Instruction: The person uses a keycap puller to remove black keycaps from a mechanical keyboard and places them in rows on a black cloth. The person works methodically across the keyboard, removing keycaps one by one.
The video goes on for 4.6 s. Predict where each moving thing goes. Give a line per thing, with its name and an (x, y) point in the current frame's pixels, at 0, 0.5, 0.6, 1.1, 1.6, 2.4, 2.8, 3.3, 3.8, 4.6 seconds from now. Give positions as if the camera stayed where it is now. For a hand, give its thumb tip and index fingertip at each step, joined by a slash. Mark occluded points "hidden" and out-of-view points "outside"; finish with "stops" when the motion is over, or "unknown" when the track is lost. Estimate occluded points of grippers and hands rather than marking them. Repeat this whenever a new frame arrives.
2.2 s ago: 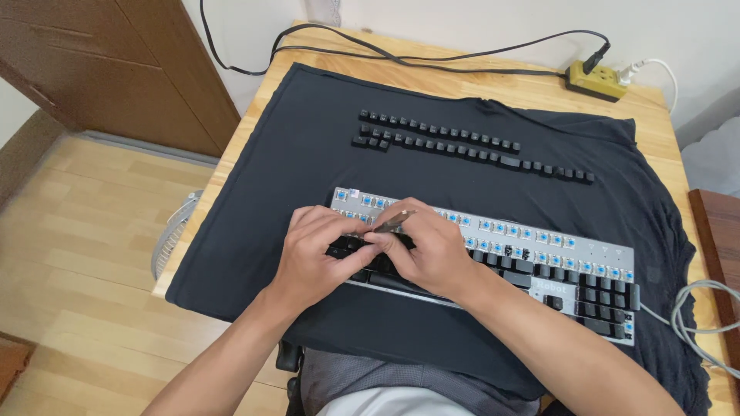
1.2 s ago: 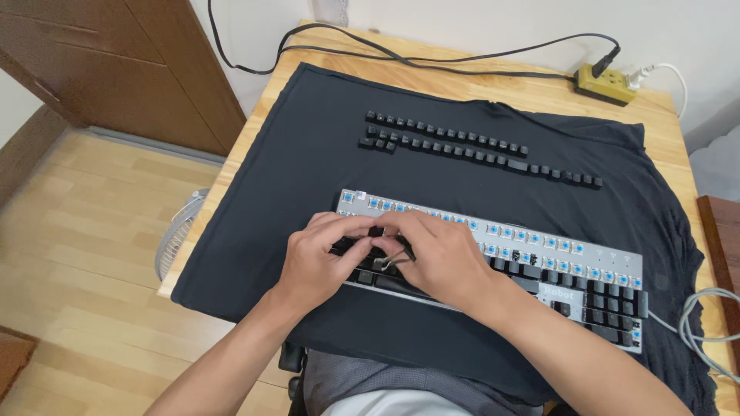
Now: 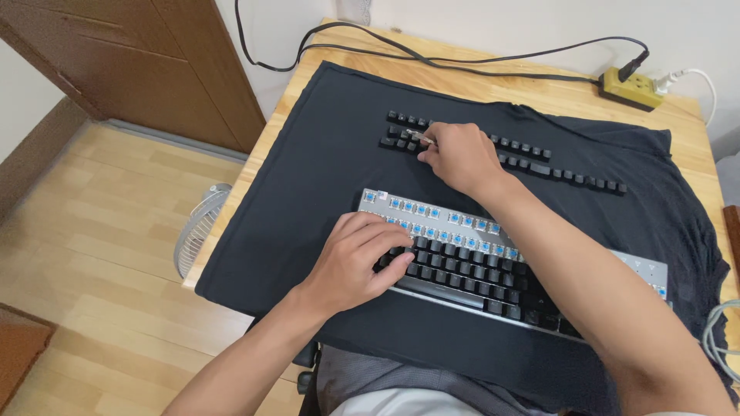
metal keycap puller: (421, 138) (443, 121) (459, 124) (483, 202) (432, 236) (432, 233) (446, 242) (441, 240) (450, 246) (437, 275)
black keycap: (426, 164) (425, 149) stops
left hand: (411, 255)/(412, 243) (421, 264)/(419, 244) (431, 274)/(430, 247) (419, 257)/(418, 241) (412, 254)/(411, 239) (398, 246)/(410, 235) (421, 254)/(415, 233) (423, 256)/(415, 245) (409, 246)/(418, 230) (405, 244)/(412, 227)
right hand: (427, 156)/(429, 142) (444, 131)/(450, 130) (459, 134)/(455, 148) (463, 214)/(475, 229) (424, 236)/(427, 241) (424, 238)/(427, 243) (426, 242)/(423, 246) (423, 243)/(421, 248) (425, 235)/(420, 232) (424, 243)/(417, 235)

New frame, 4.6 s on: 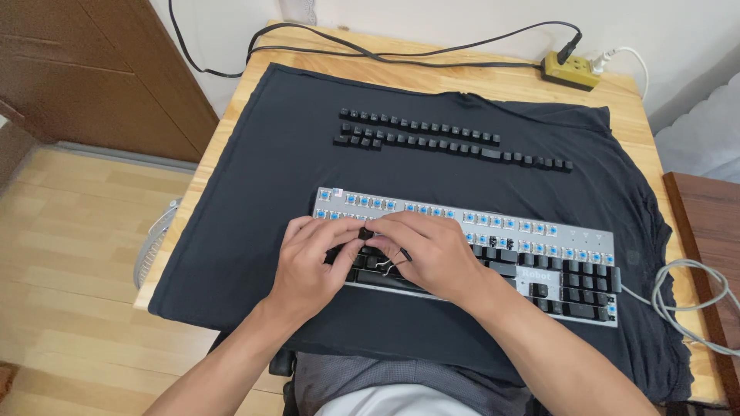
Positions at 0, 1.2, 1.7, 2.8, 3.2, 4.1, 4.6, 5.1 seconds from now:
metal keycap puller: (390, 266) (382, 145) (437, 155) (389, 230) (389, 232) (406, 238) (396, 239) hidden
black keycap: (365, 233) hidden (388, 146) stops
black keycap: (394, 238) (394, 238) (394, 238) hidden hidden hidden hidden (376, 241)
left hand: (359, 238)/(362, 220) (377, 255)/(379, 233) (400, 275)/(392, 240) (396, 267)/(379, 232) (395, 267)/(379, 233) (385, 254)/(378, 232) (387, 254)/(375, 246) (375, 247)/(377, 233)
right hand: (374, 235)/(366, 228) (393, 154)/(391, 142) (434, 174)/(421, 166) (381, 234)/(378, 230) (384, 234)/(390, 235) (389, 240)/(383, 240) (381, 242)/(374, 239) (423, 228)/(420, 250)

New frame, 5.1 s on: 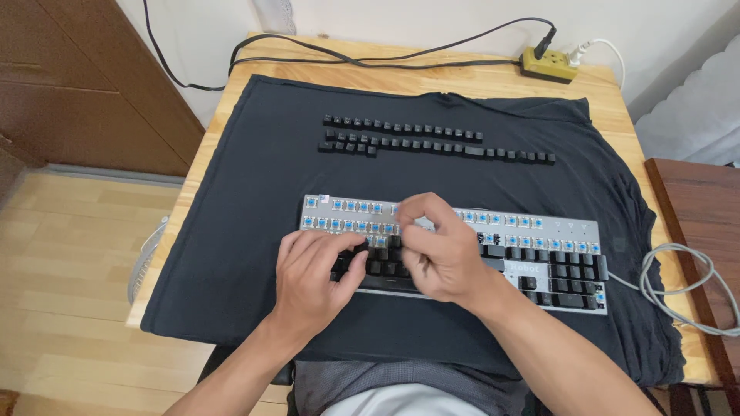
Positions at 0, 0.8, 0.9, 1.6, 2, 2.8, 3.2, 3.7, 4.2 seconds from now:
metal keycap puller: hidden hidden hidden (380, 147) (382, 149) (435, 210) (424, 219) (401, 218) (391, 238)
black keycap: (361, 245) (389, 209) (395, 193) hidden hidden (383, 150) stops
left hand: (362, 251)/(362, 237) (388, 266)/(382, 235) (395, 276)/(388, 246) (397, 283)/(389, 246) (397, 283)/(389, 244) (394, 269)/(384, 236) stops
right hand: (407, 230)/(405, 251) (406, 213)/(394, 203) (403, 199)/(403, 186) (384, 156)/(390, 147) (382, 156)/(388, 142) (411, 225)/(408, 219) (401, 230)/(399, 225) (389, 237)/(395, 232) (386, 244)/(380, 238)

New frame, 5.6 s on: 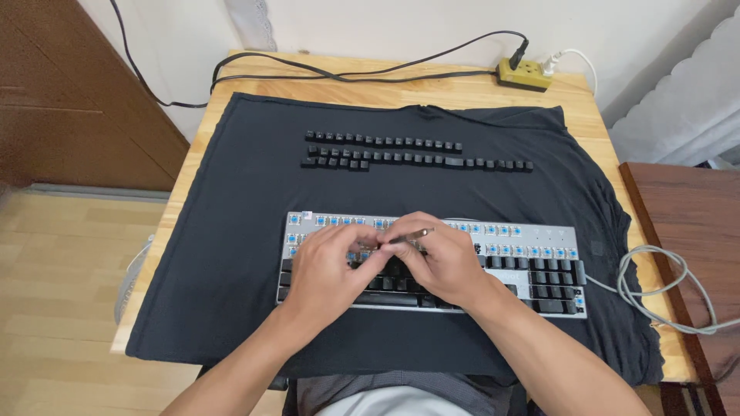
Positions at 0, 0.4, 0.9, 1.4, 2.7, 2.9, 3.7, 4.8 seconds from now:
metal keycap puller: (408, 237) (428, 216) (422, 244) (416, 276) (376, 162) (383, 156) (421, 207) (385, 261)
black keycap: hidden hidden (393, 245) (383, 249) (376, 175) (375, 166) stops
left hand: (387, 249)/(383, 237) (399, 238)/(397, 224) (394, 253)/(393, 239) (374, 254)/(380, 243) (384, 260)/(391, 256) (386, 261)/(393, 251) (379, 266)/(378, 253) (378, 270)/(375, 255)
right hand: (385, 240)/(382, 241) (406, 221)/(405, 221) (445, 245)/(421, 256) (388, 256)/(387, 240) (379, 172)/(380, 158) (393, 163)/(396, 164) (412, 221)/(415, 204) (378, 267)/(380, 256)

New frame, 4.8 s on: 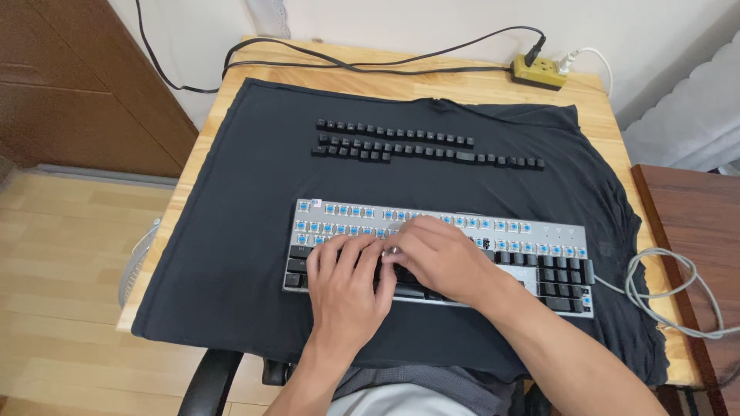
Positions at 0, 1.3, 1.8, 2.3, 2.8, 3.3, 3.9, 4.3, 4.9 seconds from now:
metal keycap puller: (392, 251) (410, 238) (417, 252) (424, 266) (420, 147) (397, 143) (442, 158) (475, 205) (455, 202)
black keycap: hidden hidden (384, 256) (386, 254) (410, 162) (404, 160) (398, 158) stops
left hand: (385, 260)/(382, 245) (400, 261)/(386, 260) (389, 256)/(384, 250) (379, 257)/(376, 249) (412, 271)/(409, 259) (410, 271)/(408, 260) (415, 276)/(414, 256) (417, 265)/(410, 242) (415, 267)/(404, 245)
right hand: (385, 256)/(387, 246) (394, 253)/(394, 249) (439, 240)/(421, 256) (390, 265)/(383, 247) (411, 169)/(412, 160) (399, 164)/(405, 160) (438, 167)/(425, 158) (451, 217)/(443, 235) (436, 217)/(427, 215)

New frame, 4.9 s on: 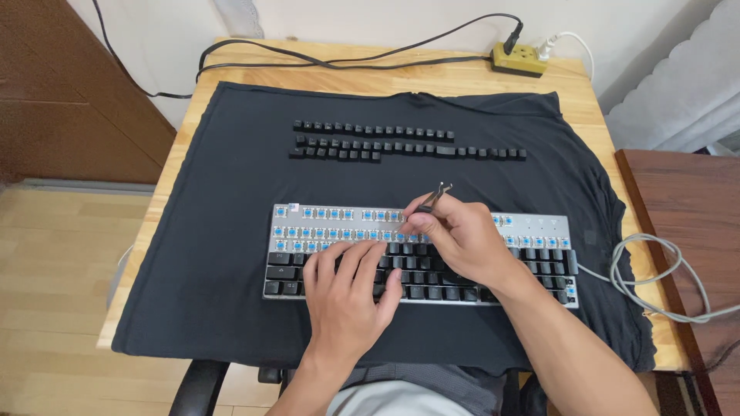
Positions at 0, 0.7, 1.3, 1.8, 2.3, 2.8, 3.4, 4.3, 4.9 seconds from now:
metal keycap puller: (432, 200) (383, 251) (393, 240) (406, 261) (401, 257) (419, 284) (399, 273) (380, 156) (439, 187)
black keycap: (393, 247) hidden hidden hidden hidden (381, 263) (375, 250) (382, 193) (387, 158)
left hand: (394, 268)/(382, 247) (391, 267)/(376, 252) (391, 268)/(378, 248) (386, 265)/(372, 254) (375, 267)/(373, 255) (372, 265)/(378, 251) (366, 264)/(368, 248) (390, 273)/(394, 260) (402, 271)/(397, 248)
right hand: (414, 217)/(406, 215) (381, 256)/(378, 251) (386, 248)/(386, 246) (385, 267)/(377, 257) (380, 261)/(376, 254) (420, 260)/(394, 261) (380, 255)/(374, 241) (391, 162)/(389, 153) (443, 203)/(435, 194)

